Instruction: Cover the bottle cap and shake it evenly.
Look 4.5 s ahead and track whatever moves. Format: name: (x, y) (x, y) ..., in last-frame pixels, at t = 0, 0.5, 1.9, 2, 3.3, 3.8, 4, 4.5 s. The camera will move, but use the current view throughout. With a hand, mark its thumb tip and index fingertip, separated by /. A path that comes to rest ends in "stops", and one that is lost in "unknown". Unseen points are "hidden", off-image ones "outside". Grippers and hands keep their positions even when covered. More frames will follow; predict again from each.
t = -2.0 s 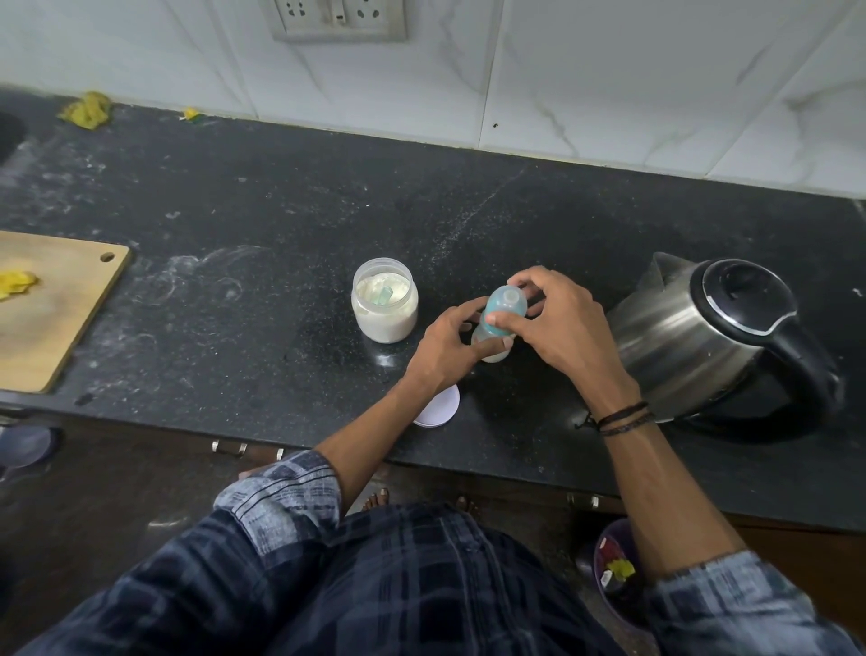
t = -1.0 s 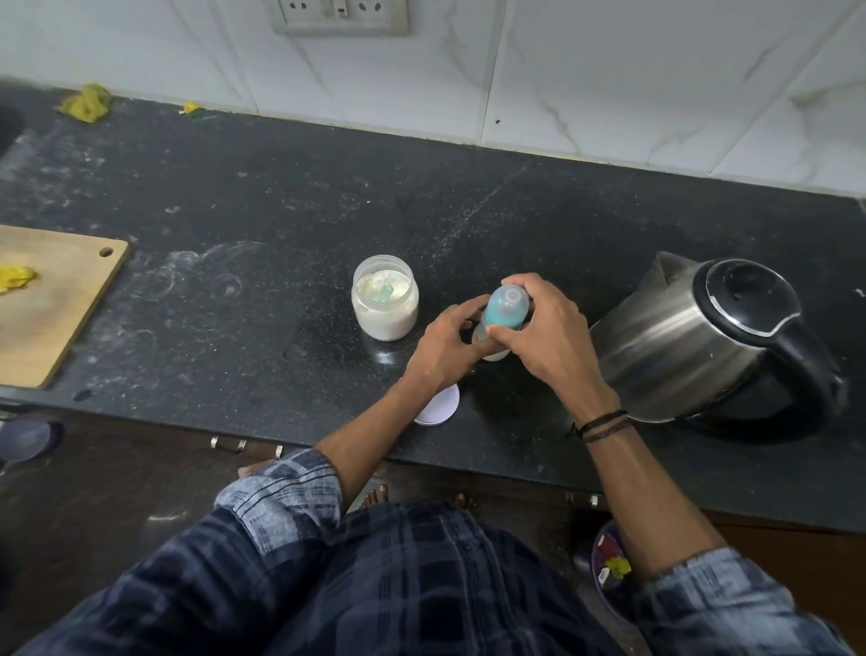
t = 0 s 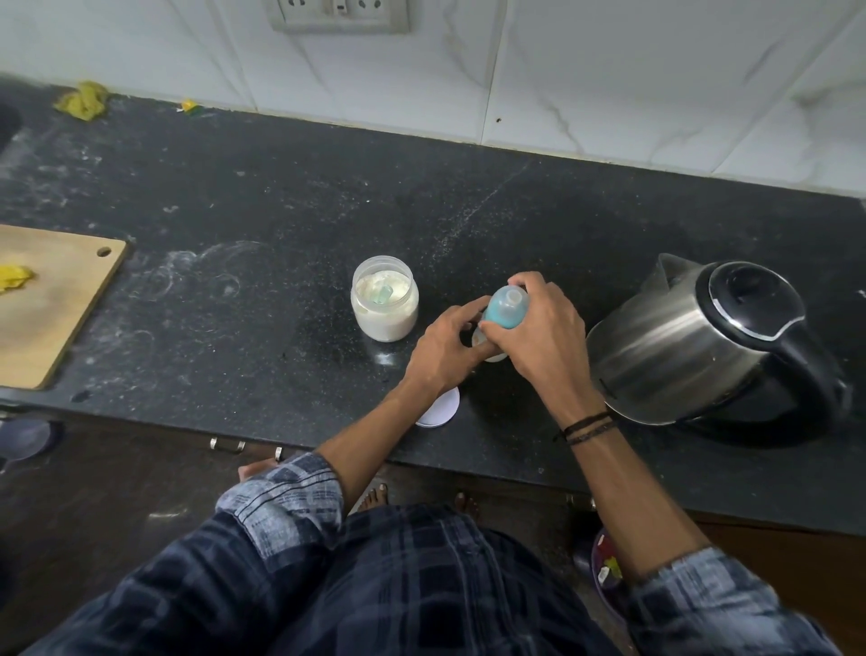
baby bottle with teal collar and clear cap: (501, 322) (499, 321) (501, 320) (501, 321) (500, 326) (543, 274) (622, 238) (619, 265)
left hand: (503, 339)/(497, 297) (502, 337)/(497, 297) (500, 335)/(499, 298) (499, 334)/(498, 297) (448, 359)/(452, 331) (449, 369)/(450, 356) stops
right hand: (481, 329)/(515, 283) (483, 325)/(515, 276) (484, 325)/(514, 295) (484, 327)/(515, 295) (476, 339)/(502, 274) (526, 268)/(620, 195) (597, 224)/(721, 176) (614, 232)/(728, 205)

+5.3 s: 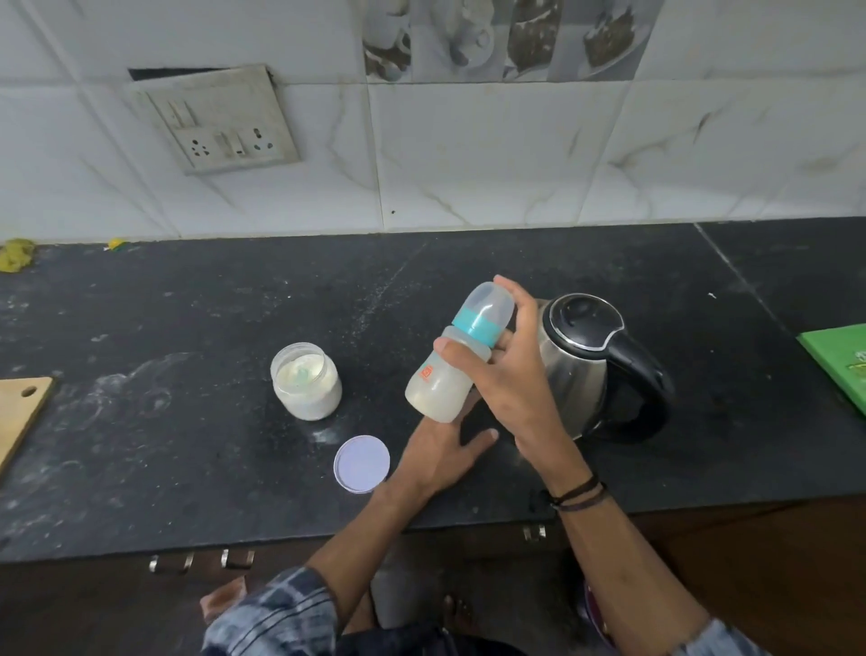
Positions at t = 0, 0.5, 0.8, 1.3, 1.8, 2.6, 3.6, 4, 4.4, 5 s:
baby bottle with teal collar and clear cap: (459, 353) (462, 346) (463, 341) (464, 310) (494, 267) (518, 279) (516, 284) (491, 297) (482, 317) (502, 331)
left hand: (494, 430)/(485, 388) (546, 429)/(523, 403) unknown
right hand: (436, 343)/(491, 279) (440, 346)/(487, 279) (440, 341)/(484, 274) (439, 312)/(490, 236) (474, 256)/(550, 215) (499, 254)/(569, 247) (497, 262)/(570, 249) (478, 276)/(548, 258) (473, 291)/(536, 279) (488, 310)/(550, 297)

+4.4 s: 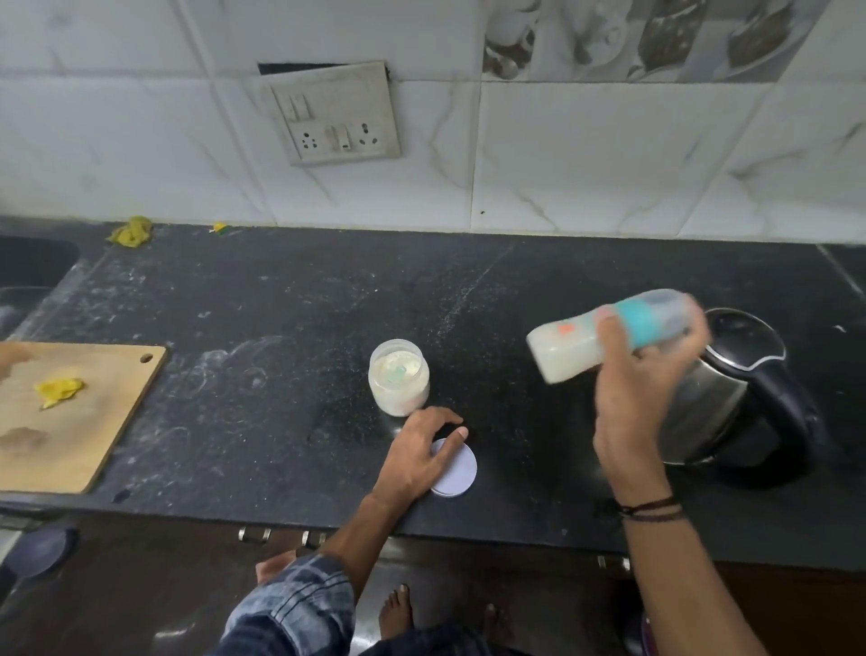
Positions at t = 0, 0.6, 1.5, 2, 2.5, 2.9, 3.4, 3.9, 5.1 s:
baby bottle with teal collar and clear cap: (608, 334) (633, 352) (646, 342) (644, 342) (633, 342) (624, 341) (657, 330) (647, 331) (635, 336)
right hand: (605, 307)/(673, 299) (623, 329)/(693, 321) (639, 312)/(716, 309) (629, 316)/(718, 310) (627, 317)/(709, 306) (620, 311)/(694, 299) (642, 304)/(714, 302) (640, 304)/(703, 305) (636, 312)/(700, 299)

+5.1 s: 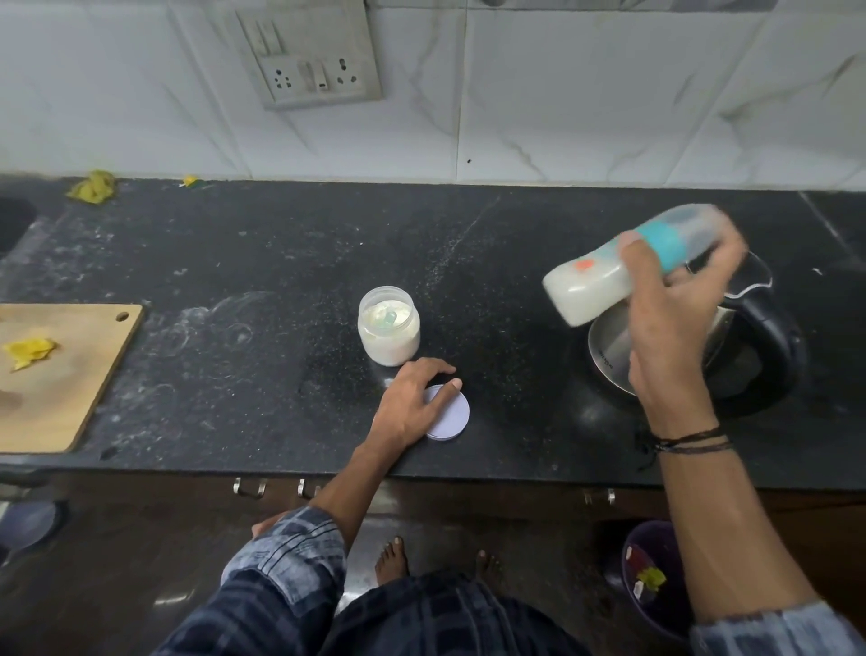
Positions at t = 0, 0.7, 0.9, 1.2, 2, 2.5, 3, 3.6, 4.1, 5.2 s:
baby bottle with teal collar and clear cap: (629, 265) (636, 267) (668, 257) (624, 267) (586, 288) (574, 288) (580, 289) (607, 277) (570, 288) (595, 275)
right hand: (632, 237)/(694, 224) (647, 228)/(706, 219) (660, 225)/(718, 223) (624, 234)/(678, 223) (598, 250)/(650, 219) (590, 252)/(632, 224) (591, 255)/(640, 225) (608, 248)/(649, 232) (570, 258)/(617, 224) (599, 242)/(646, 217)

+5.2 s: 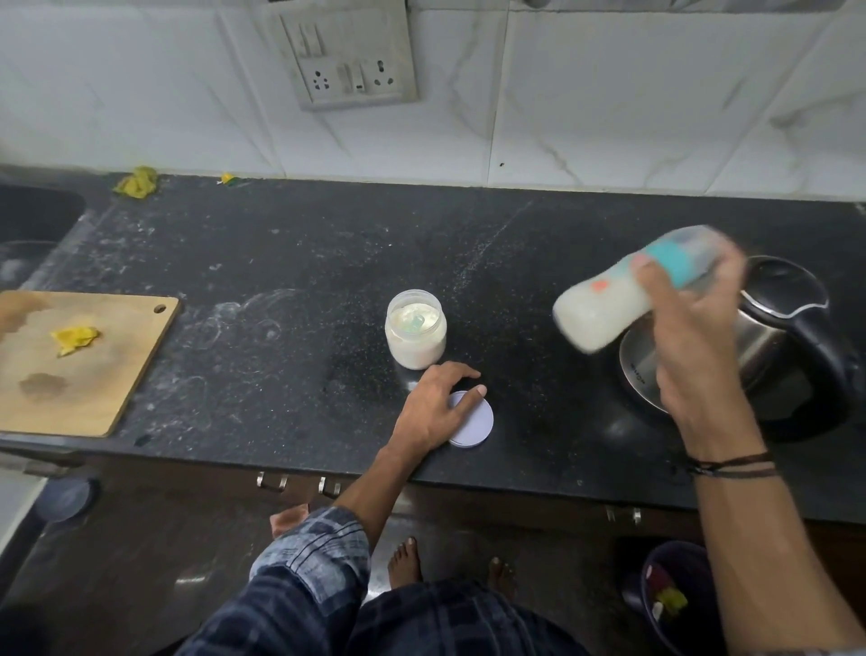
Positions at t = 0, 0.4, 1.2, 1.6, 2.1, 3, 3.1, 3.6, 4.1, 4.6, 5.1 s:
baby bottle with teal collar and clear cap: (635, 288) (615, 296) (621, 287) (646, 276) (644, 277) (663, 265) (600, 295) (619, 281) (652, 270) (659, 277) (609, 315)
right hand: (642, 255)/(692, 230) (620, 265)/(667, 226) (628, 246)/(665, 223) (640, 239)/(689, 226) (646, 244)/(697, 229) (662, 228)/(712, 227) (614, 252)/(660, 237) (625, 242)/(668, 227) (654, 233)/(698, 229) (666, 241)/(714, 222) (609, 275)/(647, 241)

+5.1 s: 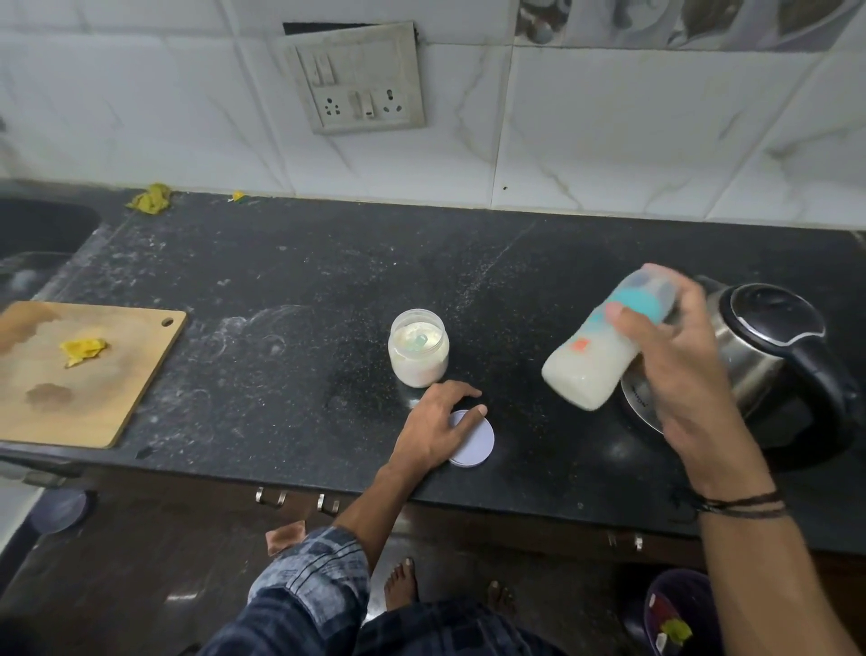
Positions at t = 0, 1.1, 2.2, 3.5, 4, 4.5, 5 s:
baby bottle with teal collar and clear cap: (609, 339) (589, 336) (595, 338) (599, 318) (630, 308) (625, 323) (593, 337)
right hand: (609, 301)/(647, 268) (587, 307)/(631, 265) (597, 302)/(639, 266) (602, 280)/(635, 263) (632, 272)/(667, 261) (630, 283)/(665, 276) (600, 301)/(634, 282)

